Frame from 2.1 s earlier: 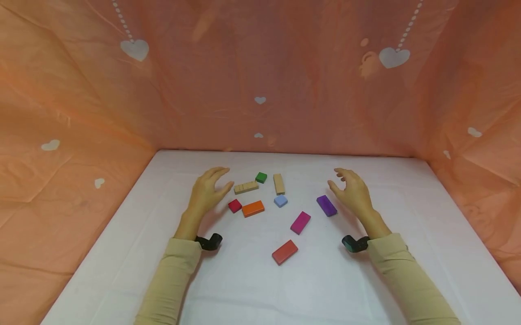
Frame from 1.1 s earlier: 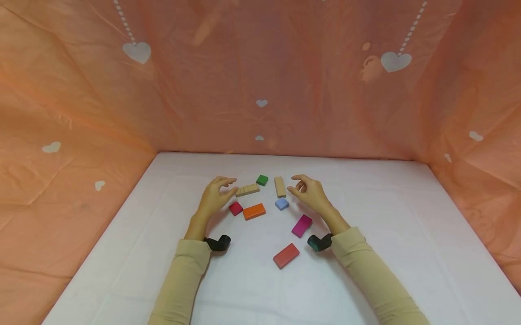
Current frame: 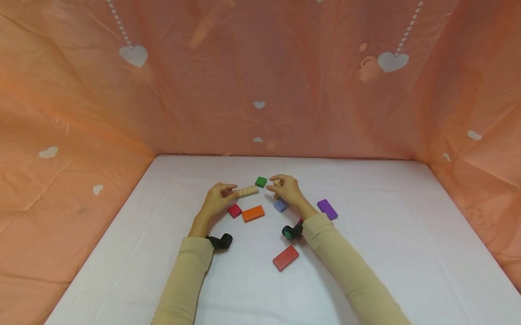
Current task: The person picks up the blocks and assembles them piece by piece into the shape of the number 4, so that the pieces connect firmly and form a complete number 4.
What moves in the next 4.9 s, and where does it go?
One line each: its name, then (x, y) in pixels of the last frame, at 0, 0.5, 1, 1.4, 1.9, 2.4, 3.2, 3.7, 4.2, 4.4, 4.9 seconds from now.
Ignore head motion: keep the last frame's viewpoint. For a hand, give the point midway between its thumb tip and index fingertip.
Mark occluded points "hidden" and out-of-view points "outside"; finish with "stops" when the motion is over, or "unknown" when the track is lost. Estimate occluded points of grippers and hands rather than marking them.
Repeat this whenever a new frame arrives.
left hand: (234, 191) (235, 192) (235, 194) (235, 196) (238, 198) (239, 200) (244, 203) (246, 203) stops

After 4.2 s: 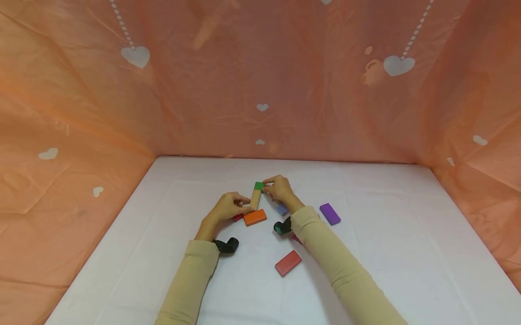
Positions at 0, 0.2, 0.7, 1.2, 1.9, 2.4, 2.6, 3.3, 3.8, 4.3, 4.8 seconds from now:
orange rectangular block: (255, 218) (255, 218) (255, 218) (255, 218) (255, 218) (255, 218) (255, 218) (255, 218) (258, 220) (262, 221) (265, 222)
left hand: (248, 206) (249, 206) (250, 206) (248, 205) (238, 207) (236, 210) (236, 212) (235, 215) (239, 216) (239, 219) (242, 221)
right hand: (259, 186) (259, 186) (259, 185) (259, 185) (259, 197) (260, 212) (260, 215) (260, 215) (263, 217) (267, 219) (271, 220)

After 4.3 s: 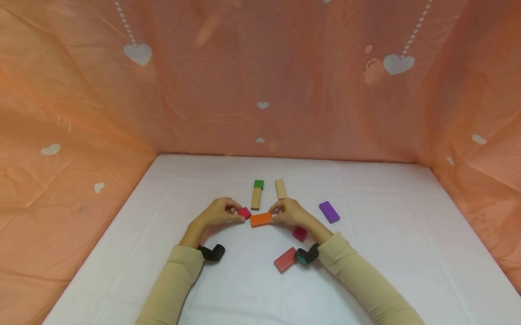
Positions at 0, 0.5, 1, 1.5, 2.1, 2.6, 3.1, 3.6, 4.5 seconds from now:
small red square block: (244, 213) (248, 215) (252, 215) stops
orange rectangular block: (261, 219) (265, 220) (269, 219) (269, 218) (270, 218) (271, 216) stops

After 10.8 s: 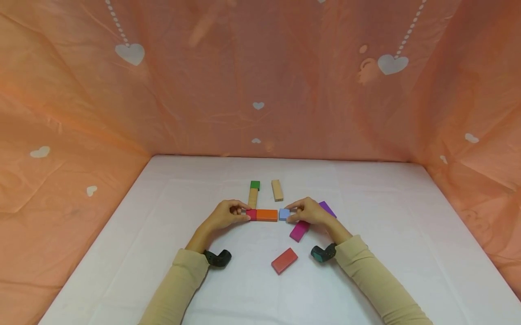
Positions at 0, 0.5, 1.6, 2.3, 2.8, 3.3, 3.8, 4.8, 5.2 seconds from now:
right hand: (284, 214) (283, 216) (282, 216) (292, 211) (308, 208) (323, 207) (325, 211) stops

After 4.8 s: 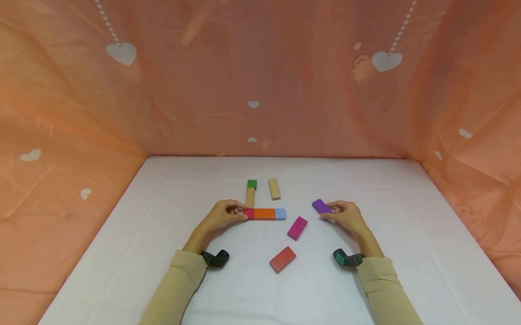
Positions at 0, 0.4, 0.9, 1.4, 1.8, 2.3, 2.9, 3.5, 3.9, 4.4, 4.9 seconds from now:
purple rectangular block: (322, 209) (321, 208) (318, 208) (316, 207) (314, 208) (309, 208) (307, 209) (303, 210) (301, 211) stops
right hand: (321, 211) (320, 212) (317, 210) (316, 209) (313, 208) (308, 209) (305, 208) (301, 210) (300, 210) stops

